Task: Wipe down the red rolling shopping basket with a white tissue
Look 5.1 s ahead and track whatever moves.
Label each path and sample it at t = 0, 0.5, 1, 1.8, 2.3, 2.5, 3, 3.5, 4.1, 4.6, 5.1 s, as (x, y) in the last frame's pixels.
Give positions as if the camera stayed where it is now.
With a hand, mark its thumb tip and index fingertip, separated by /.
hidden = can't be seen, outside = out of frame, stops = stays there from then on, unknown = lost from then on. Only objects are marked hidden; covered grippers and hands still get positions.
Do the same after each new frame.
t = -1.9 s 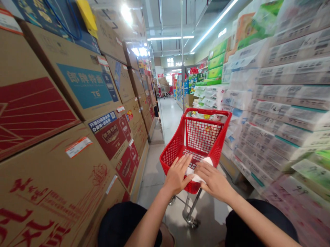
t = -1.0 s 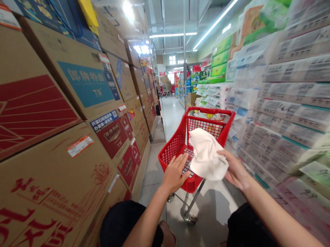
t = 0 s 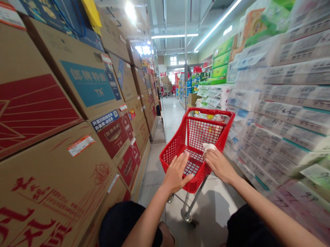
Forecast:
red rolling shopping basket: (195, 147) (203, 148) (210, 148) (212, 148) (212, 149) (212, 148) (212, 148) (213, 149) (215, 149) (218, 151) (218, 150)
white tissue: (209, 149) (188, 160) (216, 146) (219, 146) (226, 144) (209, 153) (211, 151) (223, 146) (221, 149) (200, 161) (214, 154)
left hand: (193, 175)/(189, 154) (189, 171)/(183, 151) (190, 171)/(186, 152) (187, 169)/(188, 155) (189, 171)/(190, 156) (188, 171)/(190, 157) (192, 173)/(189, 153) (192, 173)/(187, 153) (195, 174)/(187, 153) (196, 177)/(188, 154) (198, 177)/(194, 155)
right hand: (207, 160)/(202, 158) (186, 179)/(178, 166) (216, 162)/(207, 149) (226, 158)/(216, 147) (229, 155)/(221, 144) (217, 160)/(207, 150) (215, 160)/(208, 149) (227, 157)/(220, 145) (226, 160)/(217, 148) (209, 171)/(199, 160) (218, 166)/(211, 153)

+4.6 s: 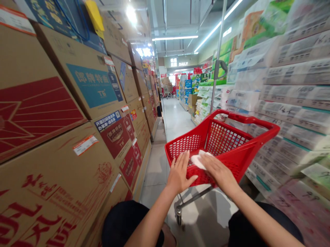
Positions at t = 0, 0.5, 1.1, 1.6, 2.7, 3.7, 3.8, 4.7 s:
red rolling shopping basket: (219, 150) (219, 150) (209, 146) (205, 143) (209, 142) (206, 144) (206, 144) (209, 146)
white tissue: (201, 160) (215, 153) (203, 159) (208, 162) (227, 166) (242, 164) (242, 165) (234, 144)
left hand: (197, 176)/(188, 153) (199, 176)/(194, 154) (198, 179)/(196, 154) (198, 173)/(196, 153) (203, 173)/(211, 156) (215, 171)/(222, 152) (214, 169)/(222, 152) (209, 166)/(216, 148)
right hand: (210, 170)/(200, 159) (219, 165)/(211, 152) (209, 169)/(200, 160) (214, 177)/(204, 164) (224, 175)/(218, 160) (235, 170)/(232, 154) (234, 169)/(229, 153) (240, 144)/(239, 136)

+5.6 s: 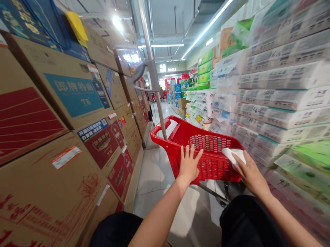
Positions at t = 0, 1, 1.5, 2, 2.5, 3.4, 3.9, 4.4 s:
red rolling shopping basket: (199, 150) (202, 150) (202, 151) (204, 152) (204, 152) (205, 153) (203, 153) (198, 151)
white tissue: (235, 156) (204, 149) (204, 153) (192, 150) (178, 141) (198, 148) (208, 152) (208, 155)
left hand: (199, 168)/(202, 149) (193, 159)/(196, 142) (188, 162)/(189, 144) (178, 159)/(184, 143) (176, 158)/(179, 140) (181, 162)/(186, 145) (178, 160)/(186, 144) (179, 160)/(183, 146)
right hand: (235, 166)/(233, 154) (198, 160)/(200, 146) (204, 165)/(203, 150) (198, 157)/(192, 146) (181, 152)/(176, 141) (199, 159)/(193, 147) (212, 163)/(205, 150) (216, 166)/(207, 153)

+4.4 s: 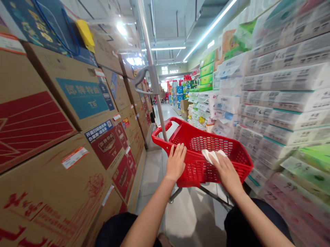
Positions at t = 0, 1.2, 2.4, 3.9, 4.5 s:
red rolling shopping basket: (202, 152) (195, 152) (194, 150) (193, 152) (190, 151)
white tissue: (212, 156) (215, 157) (212, 152) (216, 158) (221, 162)
left hand: (183, 162)/(187, 147) (195, 169)/(200, 153) (193, 169)/(197, 154) (194, 171)/(198, 154) (186, 168)/(192, 153)
right hand: (221, 168)/(211, 155) (218, 169)/(209, 155) (220, 150)/(218, 143) (224, 169)/(216, 155) (231, 171)/(221, 159)

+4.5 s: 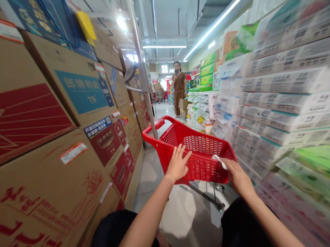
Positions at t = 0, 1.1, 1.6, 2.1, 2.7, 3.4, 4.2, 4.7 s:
white tissue: (220, 161) (204, 167) (212, 165) (208, 167) (198, 166) (192, 169) (198, 159) (185, 178)
left hand: (184, 166)/(192, 152) (193, 167)/(194, 154) (188, 165)/(190, 152) (193, 168)/(193, 153) (182, 165)/(183, 151) (179, 161)/(177, 148) (178, 165)/(179, 151) (175, 166)/(177, 152)
right hand: (228, 170)/(219, 158) (215, 178)/(202, 167) (220, 175)/(208, 164) (219, 178)/(206, 168) (204, 174)/(195, 167) (197, 177)/(188, 170) (206, 167)/(195, 162) (198, 183)/(187, 178)

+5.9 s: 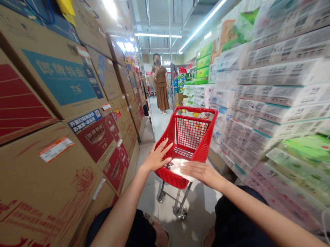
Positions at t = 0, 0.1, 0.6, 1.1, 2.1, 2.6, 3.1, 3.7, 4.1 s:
red rolling shopping basket: (186, 145) (186, 145) (183, 142) (181, 144) (187, 144) (192, 144) (194, 144) (195, 145) (197, 146)
white tissue: (180, 168) (188, 155) (189, 148) (192, 145) (198, 141) (212, 137) (218, 134) (217, 135) (210, 142)
left hand: (171, 158)/(172, 144) (171, 158)/(172, 144) (192, 164)/(186, 152) (185, 168)/(188, 156) (178, 165)/(178, 151) (179, 165)/(181, 152) (181, 166)/(183, 152) (183, 167)/(184, 152) (185, 168)/(185, 152)
right hand: (193, 174)/(182, 169) (197, 164)/(187, 158) (197, 158)/(189, 150) (198, 150)/(190, 146) (207, 148)/(196, 140) (218, 143)/(212, 132) (223, 144)/(217, 132) (226, 144)/(215, 135) (221, 150)/(209, 143)

